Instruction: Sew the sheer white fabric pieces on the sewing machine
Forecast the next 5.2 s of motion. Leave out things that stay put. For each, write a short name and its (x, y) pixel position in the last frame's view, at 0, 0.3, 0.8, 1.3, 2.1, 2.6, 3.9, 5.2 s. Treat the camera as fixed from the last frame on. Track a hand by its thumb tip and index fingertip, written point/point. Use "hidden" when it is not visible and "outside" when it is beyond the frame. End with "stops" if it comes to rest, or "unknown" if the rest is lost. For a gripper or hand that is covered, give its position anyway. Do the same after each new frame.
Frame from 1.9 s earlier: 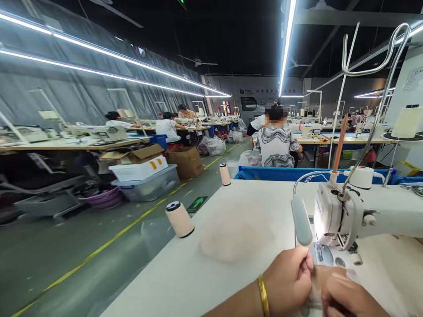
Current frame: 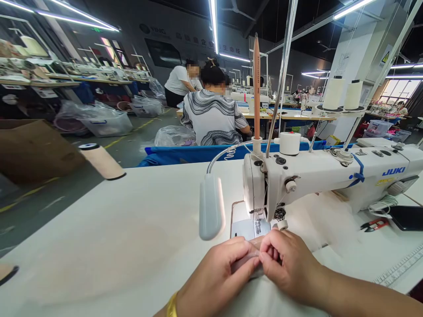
sheer white fabric piece: (254, 269) (256, 269) (261, 253) (260, 255) (258, 251) (256, 253) (258, 249) (253, 238)
left hand: (259, 257)/(250, 274) (261, 258)/(258, 266) (250, 246)/(255, 253) (250, 250)/(259, 254) (249, 240)/(259, 242) (241, 262)/(248, 272) (244, 251)/(261, 259) (256, 246)/(252, 238)
right hand: (263, 257)/(265, 261) (263, 255)/(265, 260) (269, 245)/(265, 248) (272, 246)/(265, 253) (274, 241)/(268, 246) (267, 252)/(264, 263) (278, 253)/(270, 260) (279, 239)/(264, 237)

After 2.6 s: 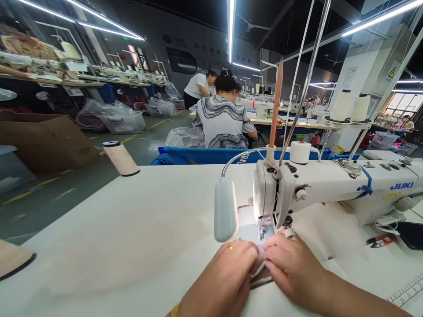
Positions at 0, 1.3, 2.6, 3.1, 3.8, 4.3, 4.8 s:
sheer white fabric piece: (260, 260) (262, 256) (257, 244) (263, 248) (272, 255) (268, 255) (266, 250)
left hand: (245, 268)/(251, 279) (249, 256)/(265, 267) (261, 253)/(256, 244) (259, 269)/(262, 262) (256, 279)/(264, 266) (256, 276)/(258, 278) (253, 274)/(261, 268)
right hand: (271, 261)/(267, 271) (281, 262)/(273, 269) (283, 248)/(267, 244) unknown

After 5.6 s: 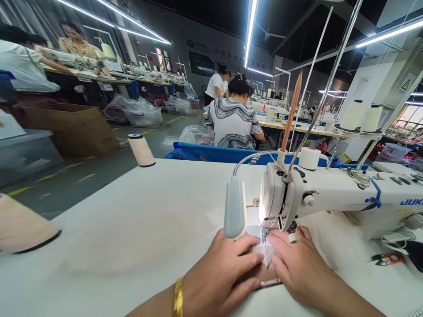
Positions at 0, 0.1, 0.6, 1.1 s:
sheer white fabric piece: (266, 253) (267, 253) (267, 257) (264, 244)
left hand: (253, 278)/(257, 274) (253, 278)/(258, 273) (255, 279)/(259, 279) (252, 259)/(254, 267)
right hand: (275, 255)/(266, 241) (276, 255)/(267, 242) (280, 264)/(269, 266) (280, 265)/(266, 267)

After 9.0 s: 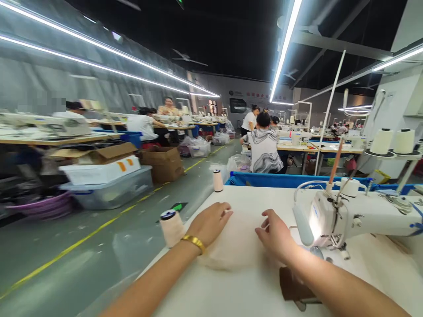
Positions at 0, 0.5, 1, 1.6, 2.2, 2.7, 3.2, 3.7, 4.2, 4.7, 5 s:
sheer white fabric piece: hidden (338, 266) (353, 275) (326, 308) (321, 281) (325, 291) (322, 285) (321, 286) (325, 291) stops
right hand: (257, 233)/(258, 219) (346, 294)/(339, 283) (373, 312)/(365, 311) outside/(315, 279) (324, 276)/(325, 274) (334, 272)/(331, 286) (324, 289)/(329, 285) (319, 280)/(321, 277) (323, 276)/(327, 280) (322, 280)/(324, 279) (322, 280)/(327, 283)

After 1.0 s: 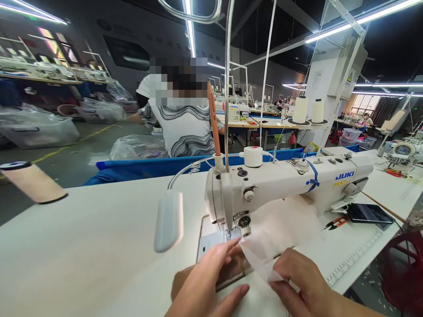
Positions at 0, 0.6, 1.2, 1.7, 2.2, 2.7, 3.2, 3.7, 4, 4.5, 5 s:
sheer white fabric piece: (261, 258) outside (226, 282) (219, 300) (227, 285) (228, 285) (230, 291) (229, 291) (229, 292) (230, 295) (229, 296)
left hand: (239, 280)/(238, 242) (237, 303)/(218, 308) (234, 272)/(214, 291) (227, 285)/(223, 298) (226, 285)/(218, 276) (226, 274)/(221, 293) (233, 287)/(208, 310) (230, 271)/(219, 300) (229, 272)/(225, 287) (233, 273)/(225, 280) (229, 276)/(212, 293)
right hand: (273, 289)/(267, 291) outside/(212, 288) (231, 274)/(235, 269) (227, 275)/(232, 286) (226, 291)/(238, 279) (228, 278)/(231, 273) (231, 272)/(236, 274) (229, 279)/(232, 275) (229, 278)/(234, 280) (232, 278)/(234, 280) (233, 278)/(236, 280)

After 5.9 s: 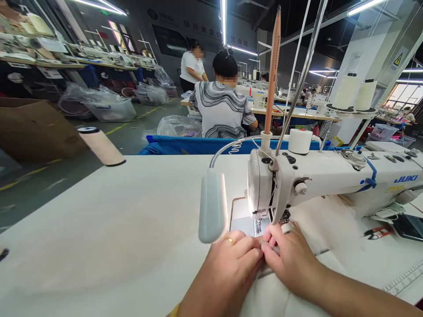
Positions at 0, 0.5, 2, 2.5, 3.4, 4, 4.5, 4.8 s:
sheer white fabric piece: (262, 260) (262, 251) hidden (259, 237) (259, 260) (262, 263) (259, 256) (256, 251)
left hand: (258, 252)/(260, 268) (253, 254)/(258, 258) unknown

